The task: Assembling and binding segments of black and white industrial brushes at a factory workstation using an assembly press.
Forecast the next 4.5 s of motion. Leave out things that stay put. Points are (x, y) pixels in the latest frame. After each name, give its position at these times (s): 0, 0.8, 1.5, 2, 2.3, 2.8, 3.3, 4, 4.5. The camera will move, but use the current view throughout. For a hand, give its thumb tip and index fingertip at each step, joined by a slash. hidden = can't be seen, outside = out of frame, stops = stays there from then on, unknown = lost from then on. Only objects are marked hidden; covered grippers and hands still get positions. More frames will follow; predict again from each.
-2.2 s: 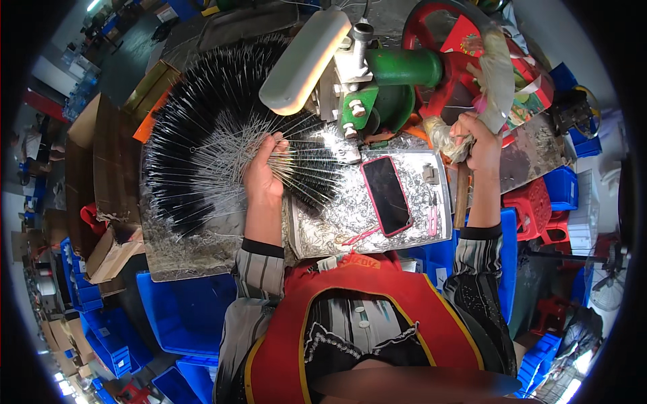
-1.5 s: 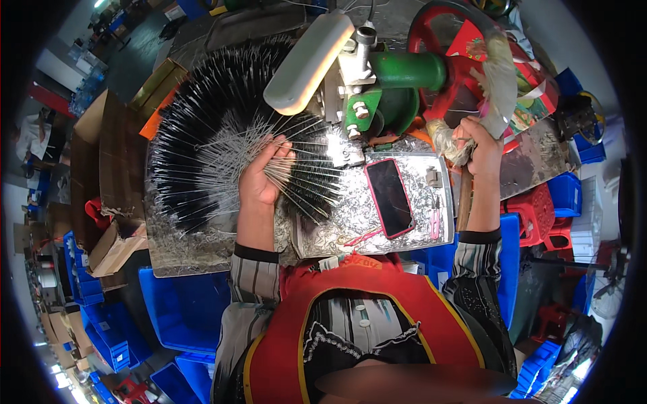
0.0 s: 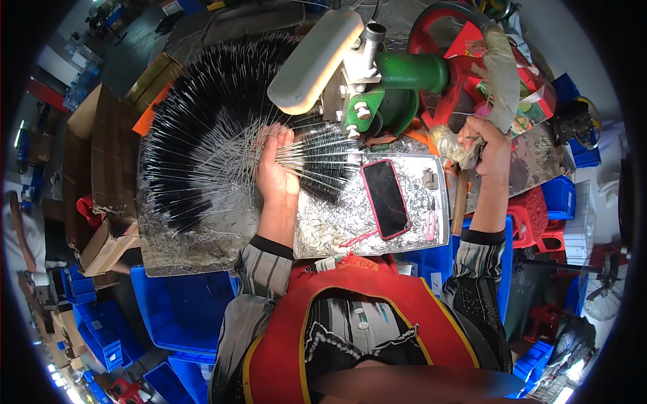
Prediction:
bundle of black wire-stem brushes: (298, 157) (302, 160) (287, 155) stops
left hand: (272, 136)/(269, 127) (299, 151)/(296, 139) (285, 141)/(276, 135) (286, 138)/(275, 133) (287, 136)/(279, 130) (286, 134)/(275, 128) (279, 133)/(268, 129) (281, 133)/(272, 129) (284, 140)/(276, 134)
right hand: (473, 118)/(469, 121) (452, 130)/(446, 136) (467, 123)/(468, 124) (469, 118)/(468, 119) (461, 128)/(459, 128) (473, 121)/(471, 125) (461, 130)/(458, 131) (456, 129)/(453, 135) (473, 120)/(474, 136)

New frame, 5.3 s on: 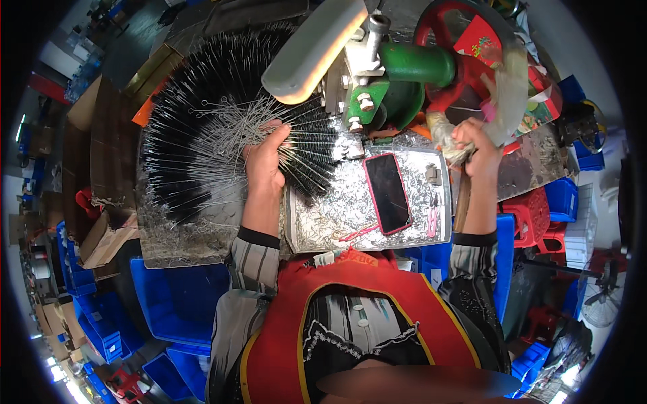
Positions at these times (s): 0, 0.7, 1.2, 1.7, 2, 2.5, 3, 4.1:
left hand: (287, 130)/(278, 123) (285, 128)/(277, 121) (284, 130)/(278, 123) (284, 130)/(277, 123) (292, 132)/(288, 121) (277, 133)/(272, 125) (276, 132)/(271, 127) (274, 129)/(269, 126)
right hand: (466, 123)/(462, 124) (460, 126)/(458, 126) (476, 116)/(474, 118) (466, 120)/(464, 121) (470, 117)/(467, 117) (472, 118)/(471, 116) (482, 110)/(477, 113) (478, 115)/(475, 116)

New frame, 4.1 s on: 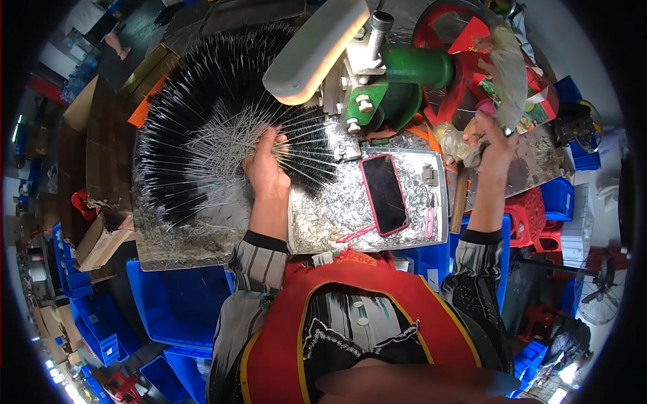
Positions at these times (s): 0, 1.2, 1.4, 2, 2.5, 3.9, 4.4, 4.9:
left hand: (272, 129)/(267, 127) (286, 134)/(282, 122) (284, 135)/(280, 122) (278, 132)/(273, 124) (278, 129)/(274, 122) (301, 139)/(291, 125) (289, 132)/(276, 122) (289, 128)/(276, 120)
right hand: (476, 118)/(473, 119) (473, 120)/(470, 122) (481, 112)/(475, 116) (471, 122)/(467, 122) (469, 124)/(464, 127) (455, 127)/(451, 140) (473, 120)/(471, 119) (480, 113)/(477, 119)

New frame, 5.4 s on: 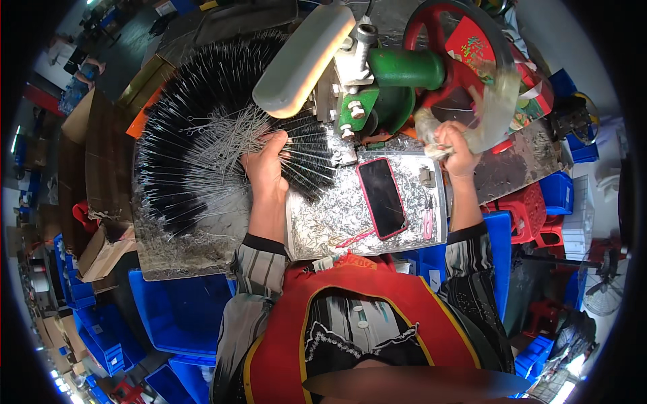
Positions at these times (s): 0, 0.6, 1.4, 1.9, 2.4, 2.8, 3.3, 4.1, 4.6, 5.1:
right hand: (453, 127)/(450, 133) (467, 118)/(465, 117) (469, 116)/(467, 117) (452, 130)/(450, 133) (467, 121)/(465, 117) (475, 113)/(474, 121) (467, 121)/(464, 119) (450, 129)/(447, 136) (451, 128)/(448, 143) (469, 120)/(467, 122)

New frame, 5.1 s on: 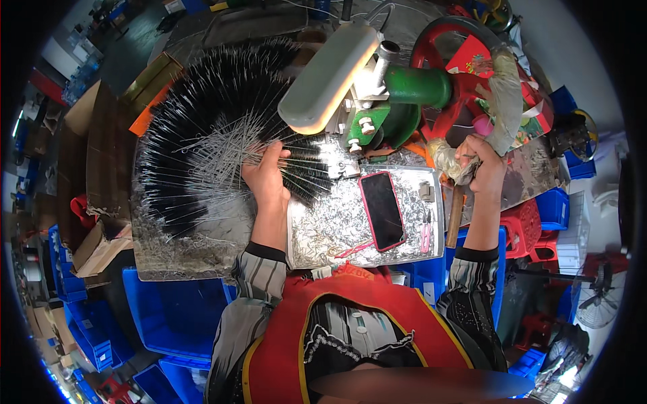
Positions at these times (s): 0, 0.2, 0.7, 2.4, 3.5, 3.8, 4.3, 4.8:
left hand: (280, 143)/(269, 138) (277, 144)/(267, 139) (278, 143)/(270, 137) (277, 140)/(276, 135) (296, 147)/(292, 142) (304, 150)/(299, 138) (292, 141)/(287, 136) (291, 143)/(284, 136)
right hand: (471, 137)/(469, 139) (472, 137)/(470, 152) (480, 128)/(480, 146) (471, 136)/(470, 142) (451, 145)/(446, 156) (449, 145)/(444, 157) (470, 135)/(468, 135) (473, 132)/(473, 145)

